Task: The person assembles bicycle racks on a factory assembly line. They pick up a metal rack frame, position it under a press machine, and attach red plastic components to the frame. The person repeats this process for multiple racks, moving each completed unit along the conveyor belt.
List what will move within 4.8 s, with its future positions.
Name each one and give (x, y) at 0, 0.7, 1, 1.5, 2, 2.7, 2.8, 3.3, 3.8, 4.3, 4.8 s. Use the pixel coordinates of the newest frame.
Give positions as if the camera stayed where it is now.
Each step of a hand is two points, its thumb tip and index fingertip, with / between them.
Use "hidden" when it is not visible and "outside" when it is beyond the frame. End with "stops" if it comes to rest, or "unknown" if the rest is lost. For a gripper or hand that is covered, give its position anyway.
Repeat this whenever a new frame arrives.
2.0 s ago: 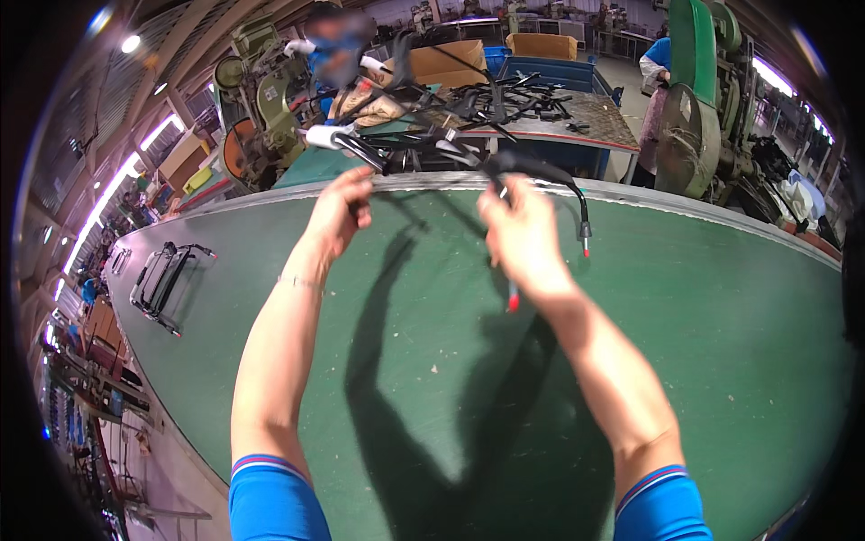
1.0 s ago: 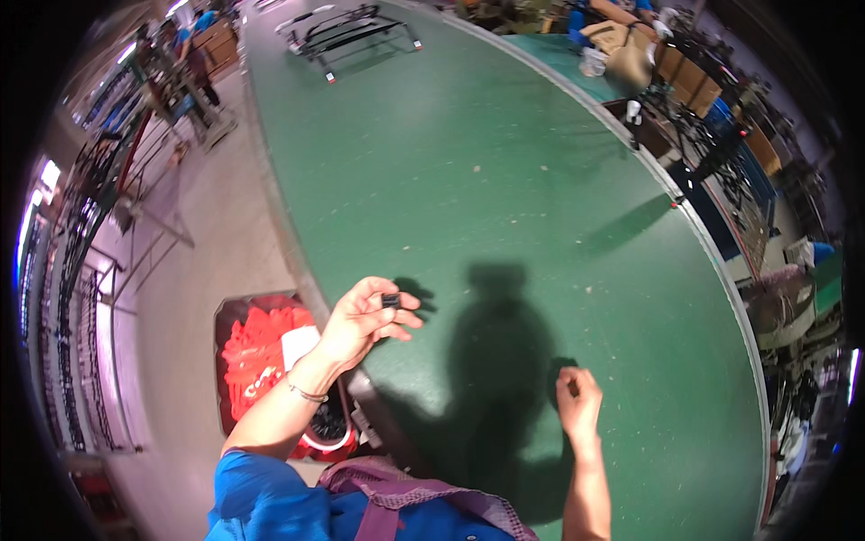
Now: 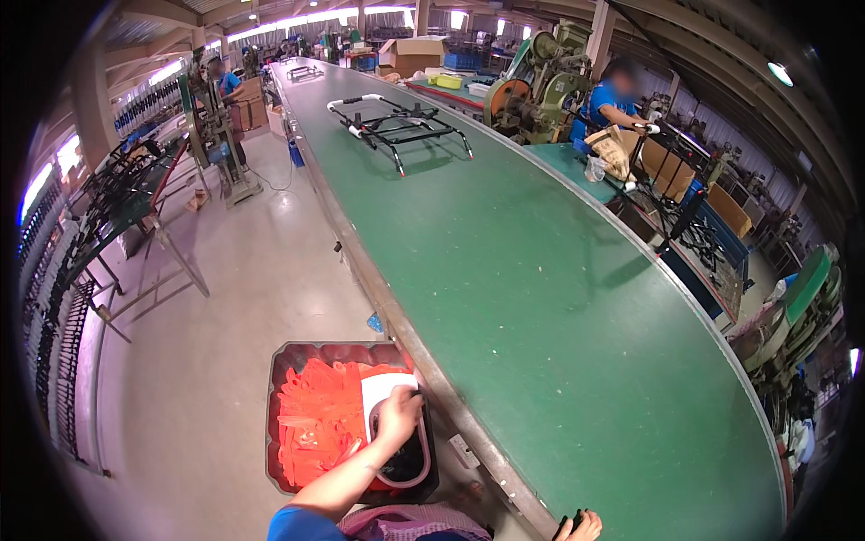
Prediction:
small black plastic tube plug: (415, 392) (470, 362) (473, 361) (475, 363) hidden hidden hidden hidden hidden hidden hidden
left hand: (418, 400)/(416, 393) (470, 368)/(469, 360) (472, 368)/(471, 359) stops

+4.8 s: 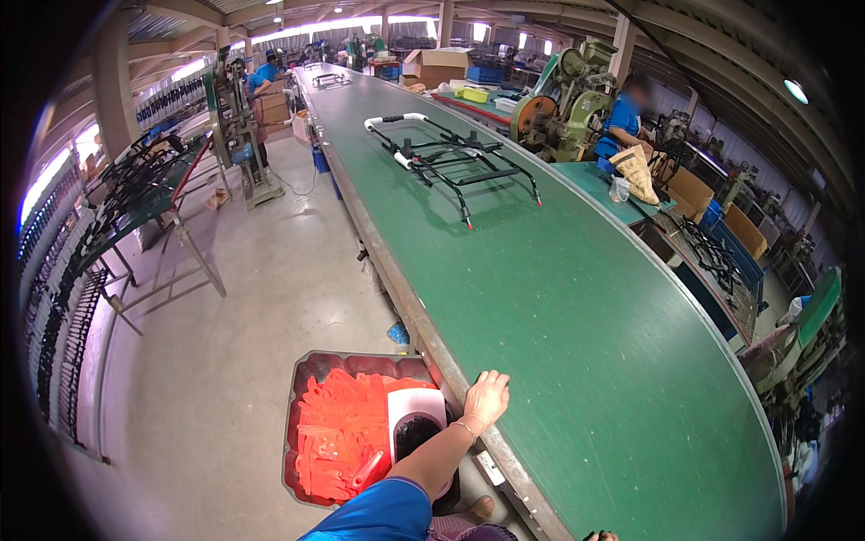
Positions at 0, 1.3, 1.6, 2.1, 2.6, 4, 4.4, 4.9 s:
small black plastic tube plug: hidden (502, 382) (505, 384) (503, 384) (501, 382) (502, 379) (496, 378) (471, 363)
left hand: (505, 388)/(505, 379) (503, 388)/(502, 380) (504, 389)/(503, 381) (503, 389)/(501, 380) (500, 388)/(499, 379) (503, 385)/(500, 377) (498, 383)/(494, 374) (473, 368)/(470, 360)
right hand: (597, 533)/(605, 535) (593, 537)/(602, 536) (592, 535)/(602, 533) (590, 537)/(601, 535) (587, 538)/(598, 535) (595, 534)/(603, 534) (595, 535)/(603, 534) (587, 510)/(596, 505)

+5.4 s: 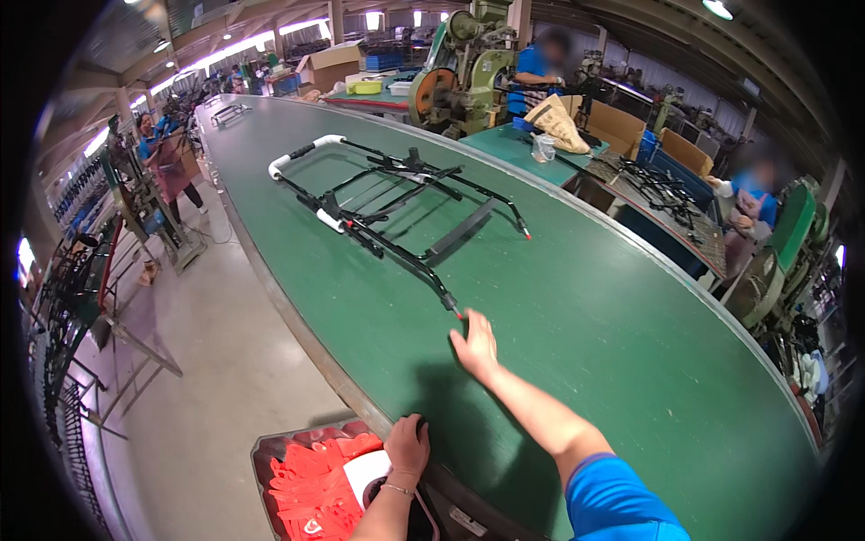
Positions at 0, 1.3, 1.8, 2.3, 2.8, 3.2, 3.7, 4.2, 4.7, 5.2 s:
black tubular rack frame with white foam: (392, 200) (509, 460) (495, 473) (516, 519) outside (615, 524) (759, 360) hidden hidden hidden
small black plastic tube plug: (422, 423) (410, 463) (388, 427) (407, 427) (434, 439) (444, 433) hidden hidden hidden hidden
left hand: (424, 425)/(418, 419) (411, 467)/(406, 458) (383, 432)/(382, 419) (400, 432)/(403, 415) (427, 446)/(428, 426) (512, 436)/(445, 414) (753, 329)/(712, 189) unknown
right hand: (453, 337)/(467, 314) (506, 463)/(512, 439) (565, 444)/(579, 437) (588, 463)/(614, 455) (609, 462)/(635, 451) (624, 445)/(650, 433) (811, 279)/(814, 284) unknown

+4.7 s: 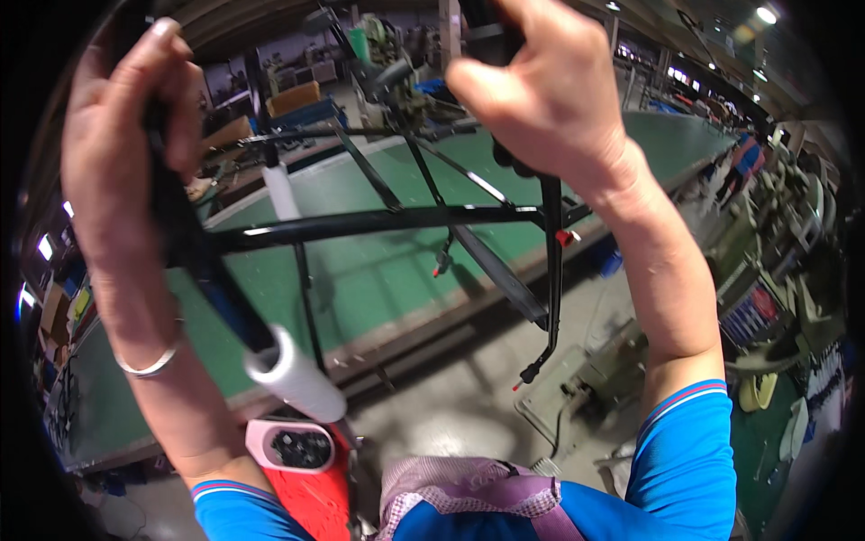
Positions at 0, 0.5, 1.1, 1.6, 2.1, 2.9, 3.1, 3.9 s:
black tubular rack frame with white foam: (392, 203) (553, 388) (602, 481) (603, 481) (608, 471) (633, 452) (639, 441) (659, 400)
right hand: (470, 62)/(474, 23) (737, 216)/(736, 142) (647, 480)/(670, 455) (621, 517)/(636, 504) (624, 503)/(637, 491) (646, 480)/(654, 467) (652, 469)/(659, 459) (673, 424)/(681, 415)

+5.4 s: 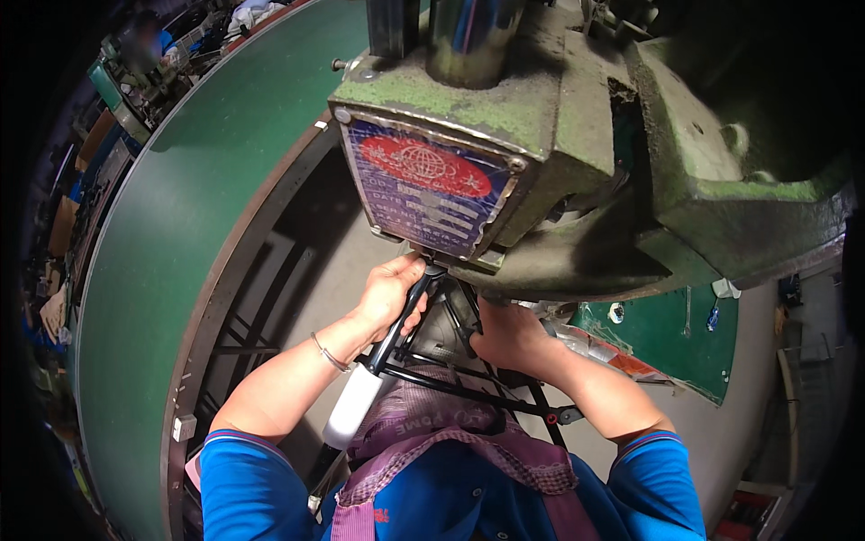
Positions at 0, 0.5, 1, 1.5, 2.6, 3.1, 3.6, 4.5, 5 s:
black tubular rack frame with white foam: (439, 331) (433, 329) (432, 332) (432, 331) (432, 334) (434, 353) (466, 284) (444, 316) (419, 345)
red plastic lever: hidden hidden hidden hidden hidden hidden (263, 488) (235, 470) (287, 381)
left hand: (419, 264)/(426, 279) (418, 265)/(419, 282) (420, 273)/(420, 285) (418, 272)/(421, 285) (347, 418)/(347, 421) (349, 416)/(335, 396) (268, 489)/(267, 490) (236, 474)/(228, 465) (282, 382)/(285, 386)
right hand: (480, 337)/(485, 303) (475, 337)/(479, 315) (478, 339)/(481, 326) (478, 340)/(479, 319) (485, 325)/(486, 307) (512, 303)/(506, 265) (541, 267)/(540, 232) (492, 308)/(497, 277) (477, 344)/(490, 295)

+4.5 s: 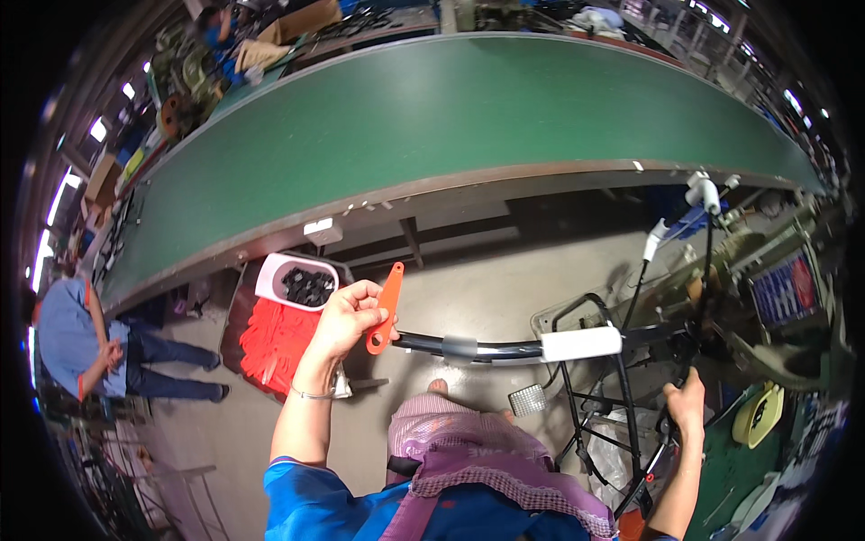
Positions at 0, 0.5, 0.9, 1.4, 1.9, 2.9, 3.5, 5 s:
black tubular rack frame with white foam: (635, 365) (580, 366) (585, 371) (575, 368) (575, 373) (609, 336) (587, 125) (495, 56)
red plastic lever: (387, 308) (559, 300) (659, 317) (653, 318) (653, 319) (623, 300) outside hidden
left hand: (384, 312)/(387, 299) (558, 297)/(554, 301) (661, 311)/(653, 316) (657, 312)/(649, 317) (656, 313)/(650, 319) (475, 420)/(487, 389) (230, 180)/(258, 131) (441, 107)/(423, 86)
right hand: (671, 385)/(684, 370) (653, 398)/(678, 376) (653, 403)/(672, 388) (654, 402)/(668, 391) (655, 405)/(668, 391) (650, 409)/(674, 371) (614, 23)/outside (640, 470)/(648, 474)

